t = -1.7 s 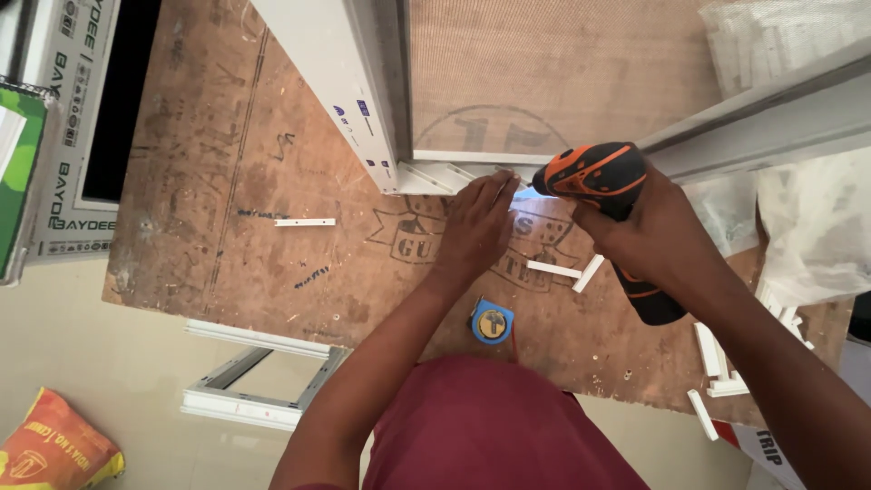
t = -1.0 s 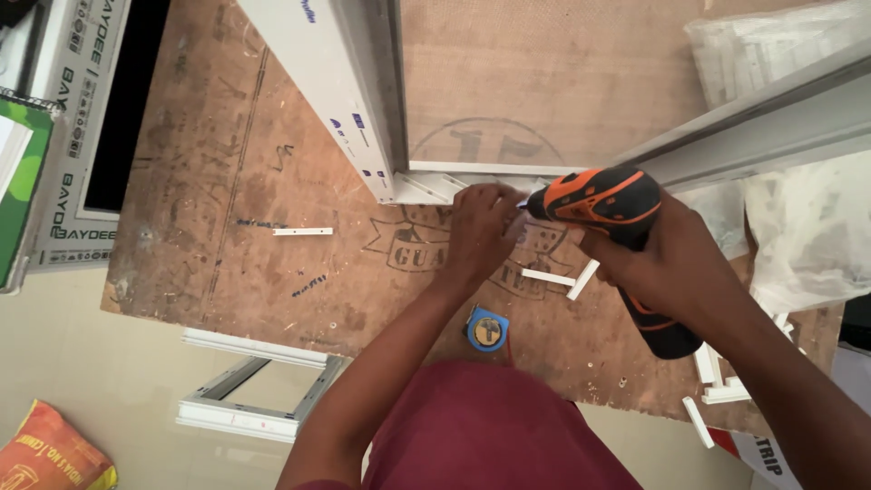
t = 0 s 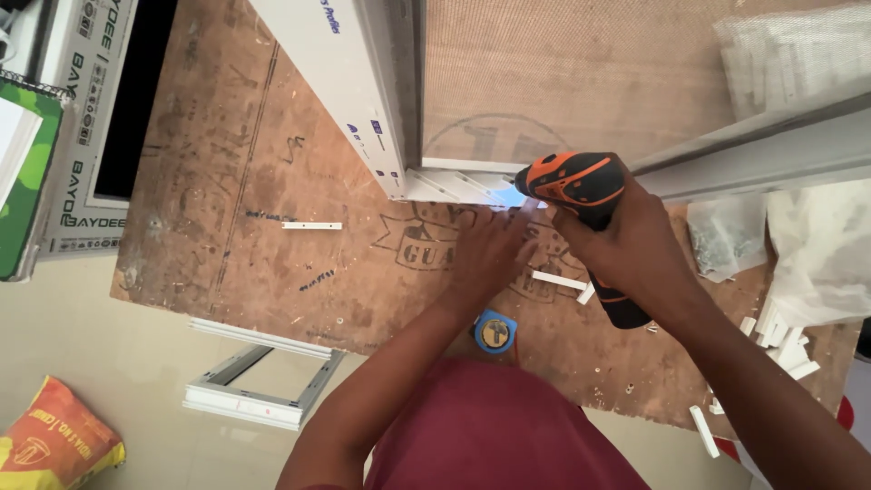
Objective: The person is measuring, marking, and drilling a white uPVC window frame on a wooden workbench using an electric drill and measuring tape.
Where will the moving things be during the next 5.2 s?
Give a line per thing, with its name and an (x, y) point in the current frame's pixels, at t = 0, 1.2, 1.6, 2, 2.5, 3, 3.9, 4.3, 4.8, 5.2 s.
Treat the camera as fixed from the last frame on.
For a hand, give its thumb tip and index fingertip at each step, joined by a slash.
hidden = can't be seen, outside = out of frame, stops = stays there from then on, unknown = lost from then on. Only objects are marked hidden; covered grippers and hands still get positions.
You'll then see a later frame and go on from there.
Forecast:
orange and black cordless drill: (591, 218) (679, 278) (639, 312) (625, 315) (640, 321) stops
left hand: (534, 244)/(531, 195) (520, 239)/(521, 218) (528, 230)/(541, 195) (527, 232)/(537, 195) (530, 226)/(525, 182) (528, 228)/(523, 181) (528, 230)/(523, 182) (529, 232)/(524, 181) (535, 238)/(543, 190) (534, 235)/(552, 190)
right hand: (556, 214)/(563, 179) (633, 274)/(642, 240) (640, 352)/(660, 285) (630, 362)/(636, 301) (574, 230)/(582, 208) (566, 211)/(567, 194) (567, 210)/(568, 196) (565, 210)/(568, 197) (563, 210)/(565, 201) (568, 221)/(574, 198)

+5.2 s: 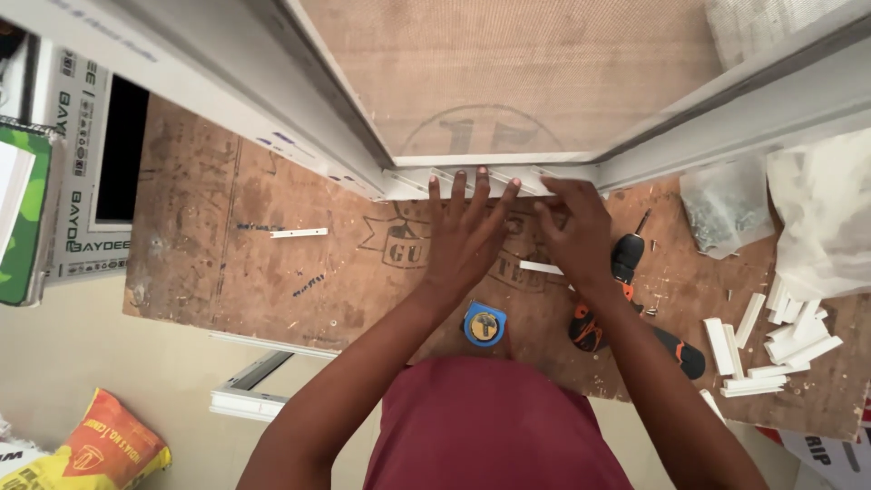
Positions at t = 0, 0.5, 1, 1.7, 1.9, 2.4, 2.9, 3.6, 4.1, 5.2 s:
left hand: (505, 225)/(515, 179) (508, 226)/(514, 180) (502, 232)/(514, 181) (498, 233)/(505, 178) (500, 234)/(510, 178) (502, 237)/(510, 180) (501, 238)/(512, 180) (507, 243)/(517, 184) (507, 244)/(516, 184) (483, 229)/(516, 185)
right hand: (538, 209)/(540, 185) (551, 255)/(557, 232) (533, 201)/(531, 188) (525, 200)/(524, 194) (523, 199)/(524, 192) (523, 202)/(523, 179) (566, 209)/(565, 192) (494, 332)/(486, 307) (652, 243)/(653, 223) (531, 261)/(521, 239)

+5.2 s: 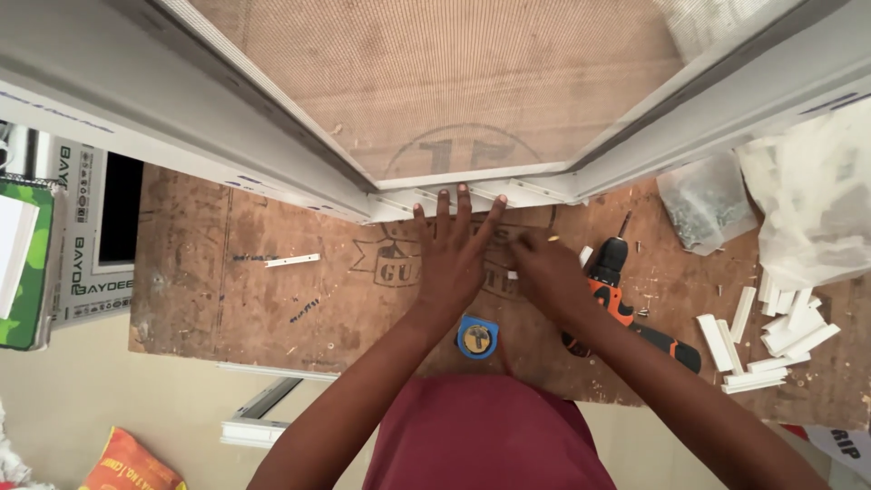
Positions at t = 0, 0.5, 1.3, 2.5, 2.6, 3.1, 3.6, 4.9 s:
orange and black cordless drill: (612, 308) (612, 308) (612, 308) (612, 308) (612, 308) (612, 308) (612, 308) (590, 244)
left hand: (473, 241)/(500, 196) (467, 242)/(500, 197) (465, 245)/(502, 200) (470, 242)/(498, 196) (469, 244)/(497, 197) (472, 245)/(498, 196) (466, 241)/(492, 192) (468, 239)/(483, 191)
right hand: (523, 268)/(512, 248) (642, 205)/(645, 200) (631, 208)/(636, 202) (511, 211)/(511, 195) (510, 211)/(509, 198) (517, 217)/(516, 197) (604, 348)/(624, 269) (579, 279)/(613, 253)

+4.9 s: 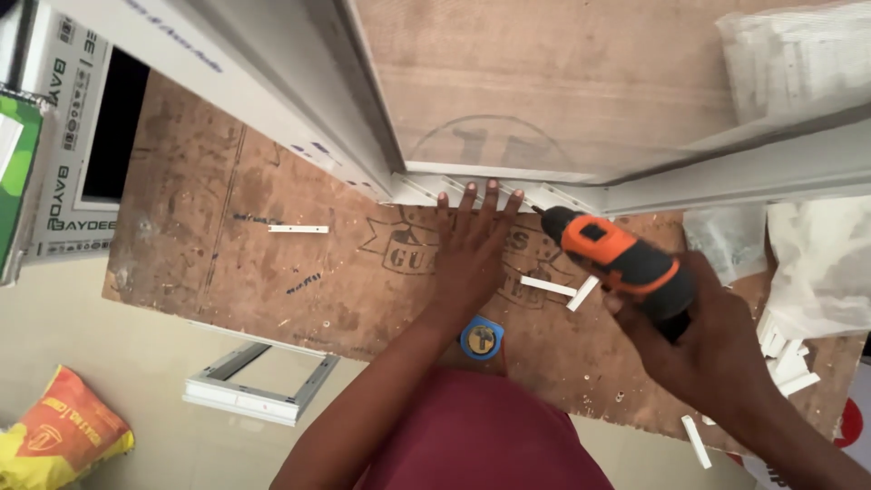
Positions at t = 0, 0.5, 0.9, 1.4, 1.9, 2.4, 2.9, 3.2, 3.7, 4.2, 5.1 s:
orange and black cordless drill: (629, 269) (614, 231) (605, 217) (599, 217) (597, 212) (596, 210) (586, 204) (584, 200) (580, 200) (592, 201) (596, 205)
right hand: (610, 304)/(650, 282) (594, 257)/(632, 220) (589, 247)/(622, 209) (583, 245)/(615, 212) (582, 240)/(611, 207) (579, 239)/(611, 202) (569, 236)/(603, 200) (564, 232)/(604, 202) (563, 236)/(609, 201) (569, 226)/(616, 195) (569, 230)/(616, 189)

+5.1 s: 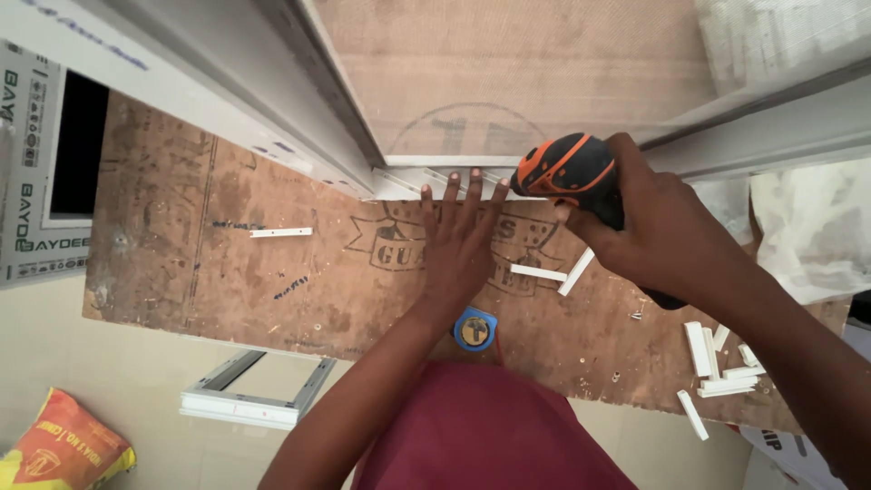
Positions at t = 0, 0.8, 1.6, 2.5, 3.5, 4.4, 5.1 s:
right hand: (556, 213)/(599, 169) (549, 211)/(568, 175) (551, 212)/(572, 173) (567, 216)/(593, 171) (576, 217)/(599, 175) (577, 220)/(599, 171) (568, 219)/(558, 169)

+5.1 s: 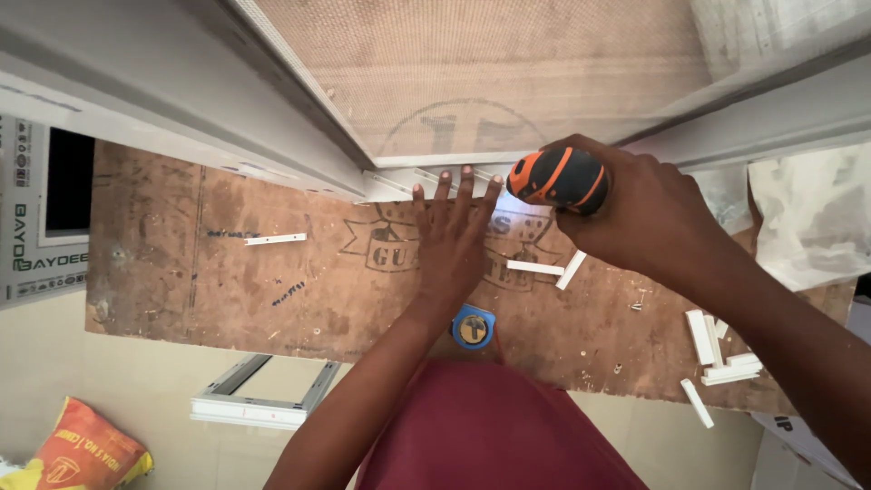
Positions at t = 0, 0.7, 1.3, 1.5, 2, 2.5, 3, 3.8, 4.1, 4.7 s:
orange and black cordless drill: (563, 182) (555, 181) (560, 184) (561, 183) (565, 185) (572, 200) (687, 329) (661, 362) stops
blue tape measure: (472, 327) (472, 327) (472, 327) (472, 327) (472, 327) (472, 327) (494, 344) (548, 321) (554, 330) (645, 231)
left hand: (469, 227)/(495, 177) (472, 224)/(495, 177) (473, 221)/(497, 177) (472, 222)/(496, 176) (473, 220)/(496, 176) (467, 224)/(492, 177) (502, 342)/(497, 305) (519, 323)/(523, 301) (501, 315)/(486, 306) (365, 211)/(359, 202)
right hand: (561, 216)/(550, 165) (561, 215)/(548, 163) (563, 217)/(553, 166) (565, 215)/(552, 165) (568, 215)/(556, 165) (573, 225)/(561, 167) (669, 344)/(680, 271) (539, 340)/(560, 292) (527, 340)/(539, 301) (626, 217)/(632, 211)

